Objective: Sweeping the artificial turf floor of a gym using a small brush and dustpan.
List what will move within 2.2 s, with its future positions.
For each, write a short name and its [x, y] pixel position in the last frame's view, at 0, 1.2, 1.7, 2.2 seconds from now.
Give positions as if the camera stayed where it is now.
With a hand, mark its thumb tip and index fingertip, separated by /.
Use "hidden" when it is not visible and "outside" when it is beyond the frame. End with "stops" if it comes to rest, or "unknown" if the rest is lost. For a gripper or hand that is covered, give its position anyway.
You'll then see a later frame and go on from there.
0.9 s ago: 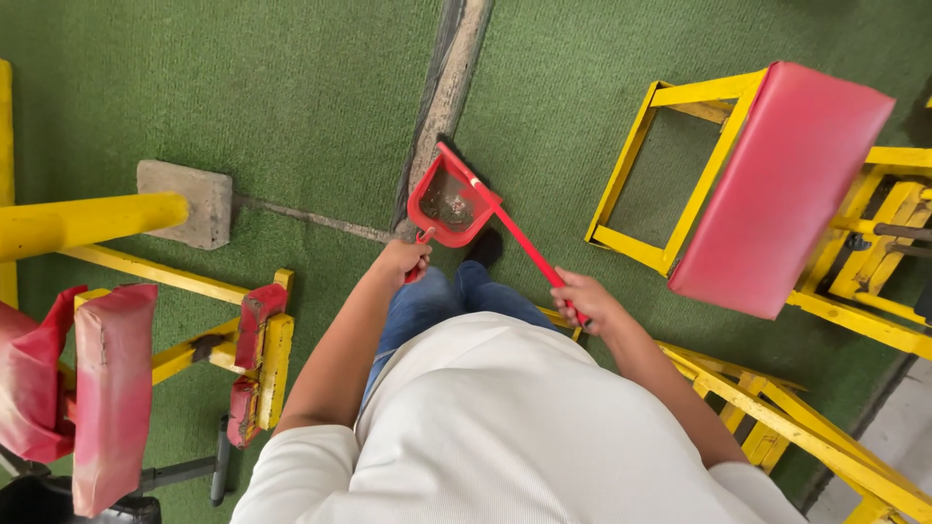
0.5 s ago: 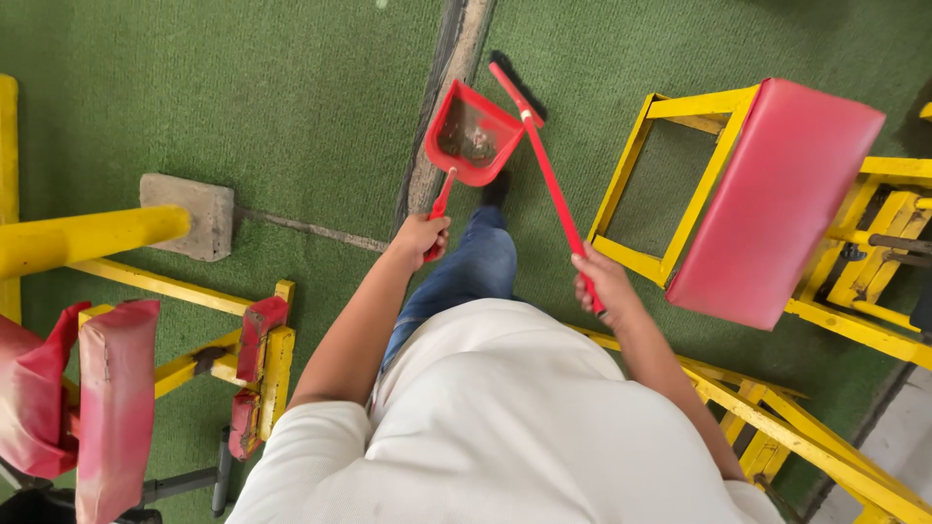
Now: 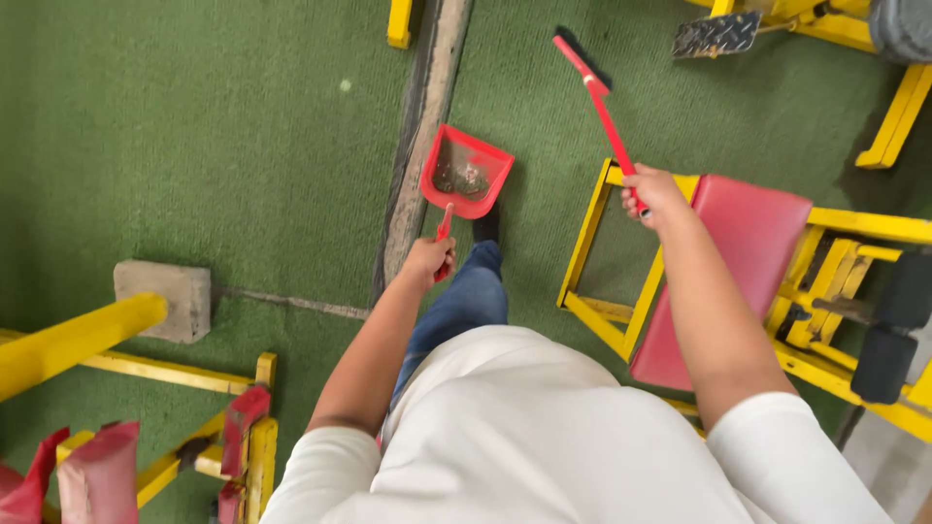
red dustpan with handle: [463, 176] [539, 73] [544, 67] [509, 126]
red broom with black bristles: [609, 127] [667, 23] [652, 37] [570, 22]
left hand: [453, 242]/[449, 254] [541, 157]/[539, 167] [564, 141]/[563, 150] [530, 192]/[533, 198]
right hand: [624, 178]/[622, 168] [684, 88]/[688, 66] [737, 60]/[710, 49] [616, 75]/[597, 63]

